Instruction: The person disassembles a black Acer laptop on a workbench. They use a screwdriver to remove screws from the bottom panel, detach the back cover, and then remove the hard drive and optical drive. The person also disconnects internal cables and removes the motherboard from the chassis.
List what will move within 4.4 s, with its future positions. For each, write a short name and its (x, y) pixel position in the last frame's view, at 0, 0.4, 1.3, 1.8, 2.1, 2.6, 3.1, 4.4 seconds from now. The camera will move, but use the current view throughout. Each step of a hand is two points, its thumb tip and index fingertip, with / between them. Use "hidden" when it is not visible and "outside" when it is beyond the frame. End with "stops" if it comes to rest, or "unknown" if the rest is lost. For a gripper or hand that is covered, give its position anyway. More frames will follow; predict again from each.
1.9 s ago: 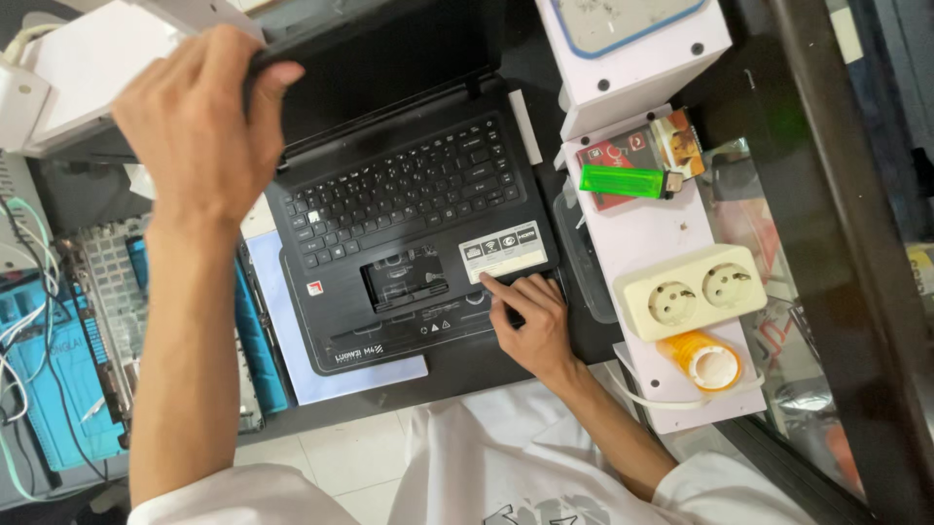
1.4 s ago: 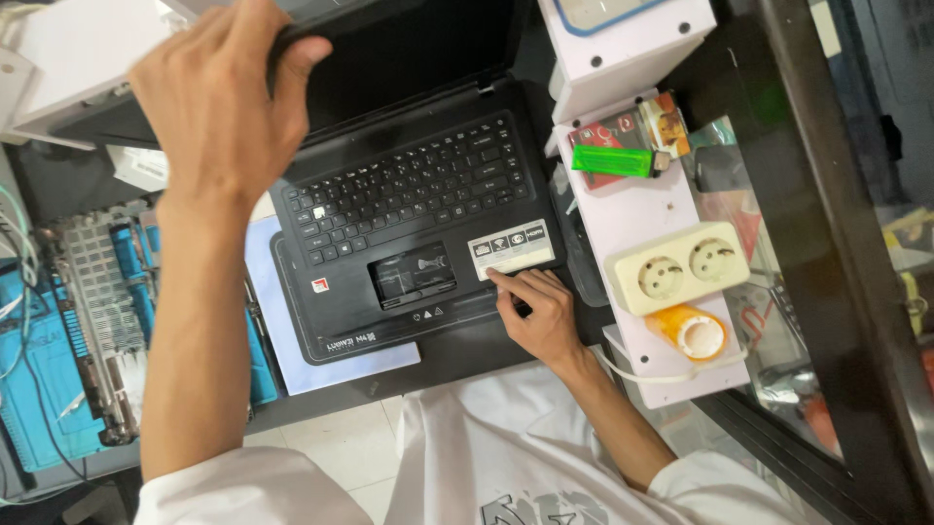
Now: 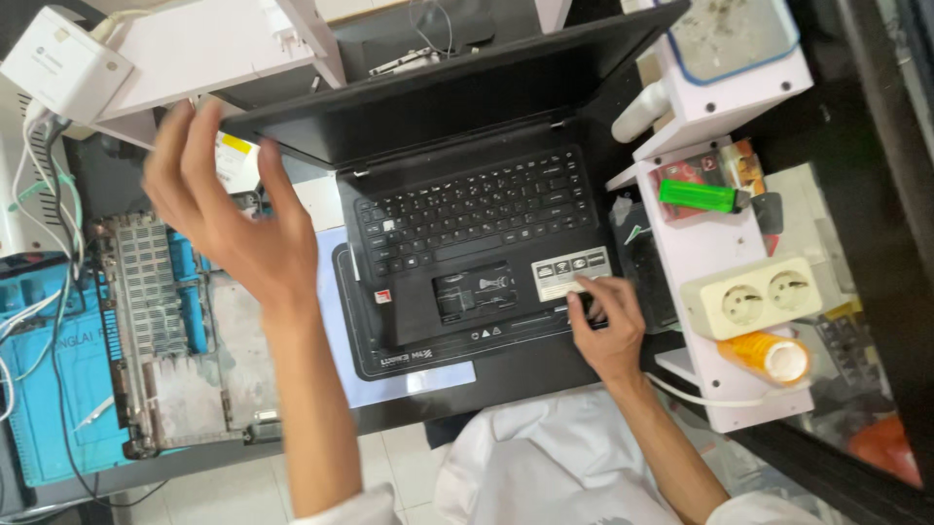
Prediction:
left hand: (273, 147)/(227, 125) (394, 271)/(368, 243) (392, 270)/(377, 256) (487, 300)/(479, 287) (488, 285)/(472, 259) (486, 324)/(470, 301) (488, 327)/(474, 306) (459, 96)/(432, 39)
right hand: (574, 299)/(578, 279) (585, 287)/(606, 262) (593, 298)/(596, 279) (499, 322)/(500, 298) (500, 329)/(500, 302) (510, 335)/(510, 325) (606, 288)/(584, 268) (584, 295)/(577, 275)

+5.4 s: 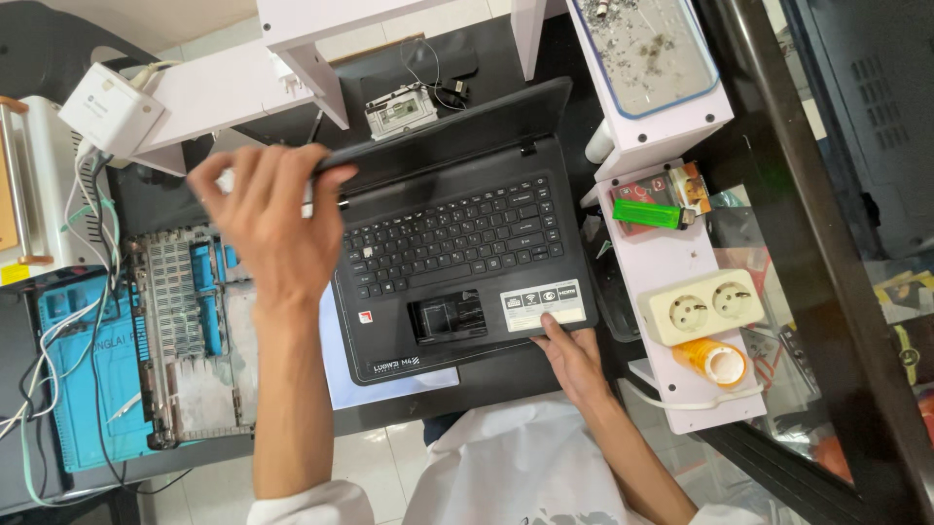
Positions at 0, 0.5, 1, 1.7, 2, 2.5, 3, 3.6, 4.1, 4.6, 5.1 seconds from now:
black Acer laptop: (450, 236) (433, 254) (437, 246) (468, 252) (465, 268) (464, 280) (470, 278) (470, 282) (481, 297) (460, 257) (415, 191)
left hand: (343, 162)/(321, 162) (150, 228)/(151, 231) (180, 174)/(179, 183) (297, 195)/(286, 205) (366, 266)/(360, 253) (404, 278)/(391, 265) (366, 218)/(354, 216) (444, 297)/(438, 270) (501, 402)/(485, 344) (448, 302)/(435, 275) (381, 194)/(355, 178)
right hand: (548, 318)/(544, 298) (525, 365)/(518, 348) (524, 362)/(517, 346) (537, 357)/(539, 325) (543, 352)/(550, 319) (547, 351)/(552, 315) (551, 361)/(555, 321) (559, 332)/(559, 297) (600, 344)/(575, 290) (594, 326)/(559, 255) (551, 326)/(522, 304)

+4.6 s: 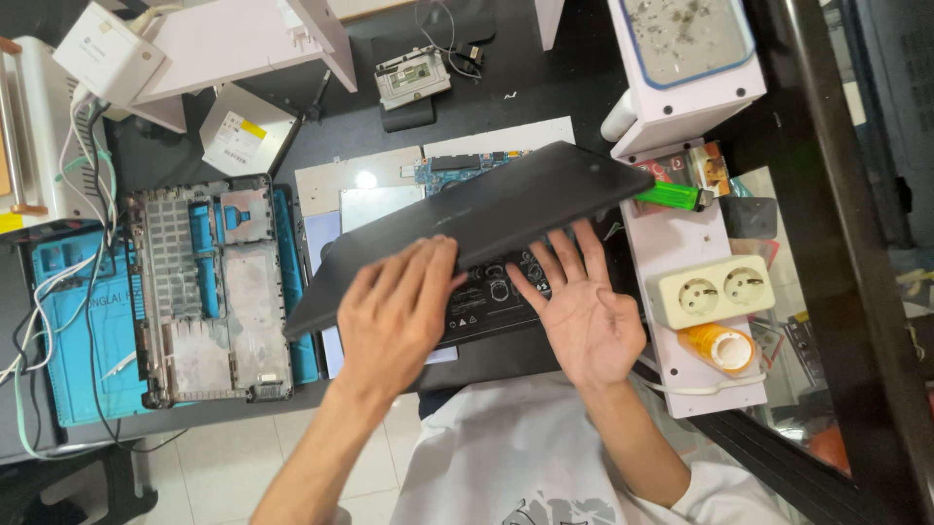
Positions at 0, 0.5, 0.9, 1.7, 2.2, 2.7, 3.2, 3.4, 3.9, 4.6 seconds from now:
black Acer laptop: (470, 226) (424, 154) (412, 142) (423, 185) (427, 203) (419, 199) (422, 203) (422, 208) (397, 149) (412, 220)
blue motherboard with fan: (464, 168) (464, 168) (464, 168) (491, 223) (489, 234) (475, 212) (465, 200) (460, 194) (447, 178) (451, 189)
silver optical drive with yellow label: hidden (393, 240) (393, 240) (393, 240) hidden hidden hidden hidden (330, 227) (425, 325)
left hand: (456, 272)/(443, 243) (389, 155)/(362, 136) (366, 155)/(339, 142) (389, 185)/(370, 169) (405, 218)/(391, 199) (411, 205)/(390, 178) (410, 219)/(382, 192) (408, 221)/(380, 195) (300, 163)/(260, 156) (319, 222)/(317, 224)
right hand: (607, 301)/(572, 228) (558, 303)/(529, 280) (543, 267)/(544, 241) (521, 235)/(521, 229) (537, 234)/(522, 242) (507, 216)/(510, 215) (509, 210)/(595, 180) (507, 203)/(557, 169) (487, 169)/(567, 113) (444, 177)/(460, 78)

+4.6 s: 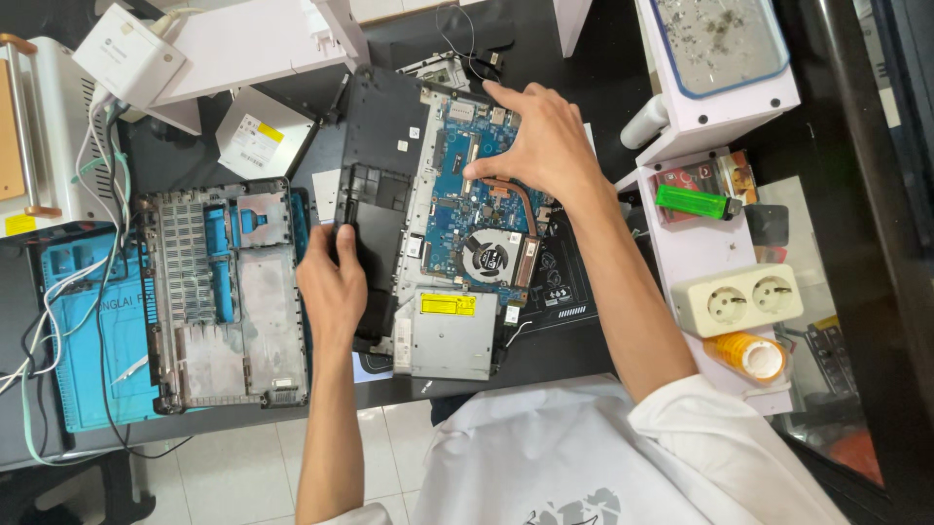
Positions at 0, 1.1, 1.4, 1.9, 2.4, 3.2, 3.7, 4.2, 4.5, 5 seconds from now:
black Acer laptop: (438, 226) (451, 234) (454, 231) (454, 226) (456, 228) (452, 224) (450, 225) (463, 244) (470, 237) (475, 232)
blue motherboard with fan: (482, 197) (488, 196) (497, 183) (500, 192) (505, 194) stops
silver optical drive with yellow label: (452, 334) (453, 314) (461, 314) (461, 305) (456, 316) (441, 326) (431, 319) (437, 153) (451, 53) (456, 47)
left hand: (346, 227)/(341, 228) (377, 215)/(372, 216) (443, 271)/(403, 234) (490, 340)/(453, 269) (483, 344)/(438, 281) (433, 363)/(385, 342) (407, 348)/(370, 327) (394, 174)/(377, 152) (406, 59)/(395, 47) (415, 57)/(401, 45)
right hand: (472, 184)/(492, 85) (485, 179)/(508, 124) (492, 236)/(486, 215) (499, 273)/(487, 251) (499, 273)/(487, 251) (479, 326)/(486, 286) (476, 318)/(483, 281) (506, 282)/(513, 277) (516, 288)/(524, 288) (521, 282)/(531, 287)

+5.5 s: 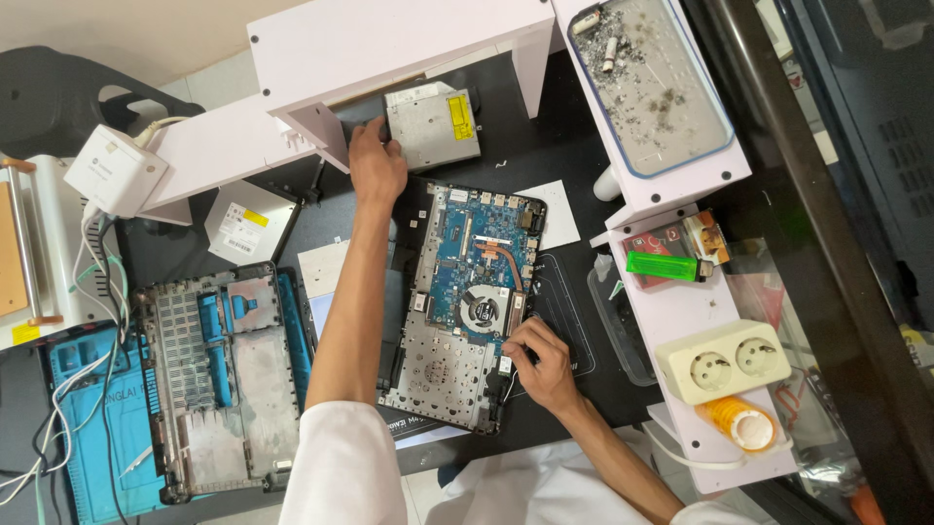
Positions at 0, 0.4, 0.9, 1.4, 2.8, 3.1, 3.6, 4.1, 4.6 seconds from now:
blue motherboard with fan: (485, 262) (485, 262) (485, 262) (486, 264) (460, 255) stops
silver optical drive with yellow label: (432, 127) (453, 125) (450, 128) (450, 128) (377, 201) (239, 238) (210, 228) (230, 221) (216, 217)
left hand: (392, 144)/(380, 118) (416, 137)/(400, 117) (395, 196)/(394, 199) (400, 344)/(394, 332) (348, 230)/(354, 233) (230, 262)/(240, 265) (209, 246)/(185, 260) (192, 241)/(170, 233) (170, 253)/(158, 241)
right hand: (502, 343)/(510, 345) (502, 342)/(511, 345) (505, 337)/(508, 337) (503, 316)/(513, 306) (441, 209)/(440, 183) (309, 225)/(305, 206) (273, 212)/(272, 186) (271, 224)/(278, 207) (272, 218)/(272, 185)

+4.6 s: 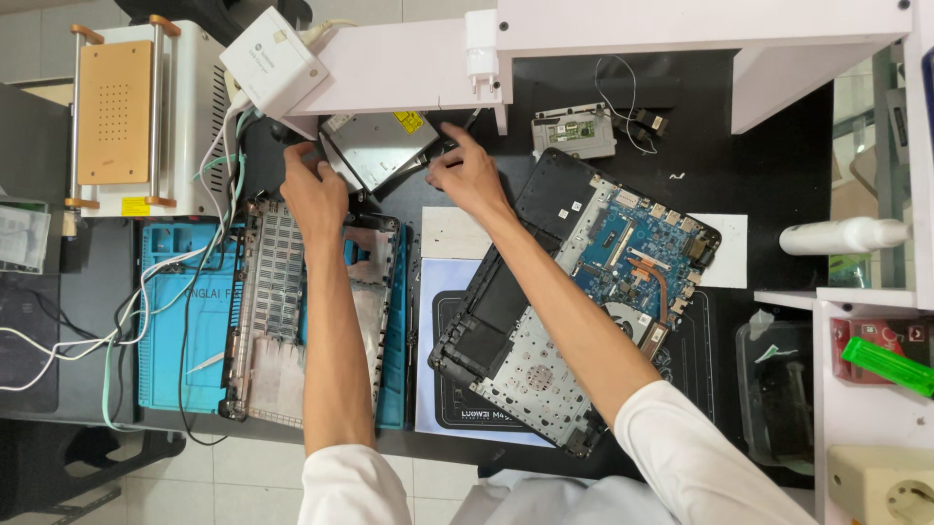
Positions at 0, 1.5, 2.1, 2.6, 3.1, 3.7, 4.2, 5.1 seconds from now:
black Acer laptop: (575, 299) (583, 306) (575, 316) (576, 321) (575, 346) (531, 337) (564, 322) (576, 332)
blue motherboard with fan: (642, 265) (642, 265) (635, 293) (651, 281) (590, 277) (480, 303) (524, 292) (538, 297)
silver optical drive with yellow label: (379, 146) (400, 166) stops
left hand: (323, 168)/(313, 151) (502, 343)/(483, 312) (501, 317)/(483, 318) (474, 314)/(484, 295) (438, 338)/(461, 320) (367, 373)/(387, 351) (447, 337)/(458, 339) (460, 336)/(462, 326)
right hand: (436, 166)/(444, 129) (679, 362)/(728, 324) (659, 353)/(673, 330) (712, 381)/(727, 332) (832, 423)/(714, 373) (709, 330)/(689, 298) (706, 329)/(695, 288) (714, 329)/(714, 300)

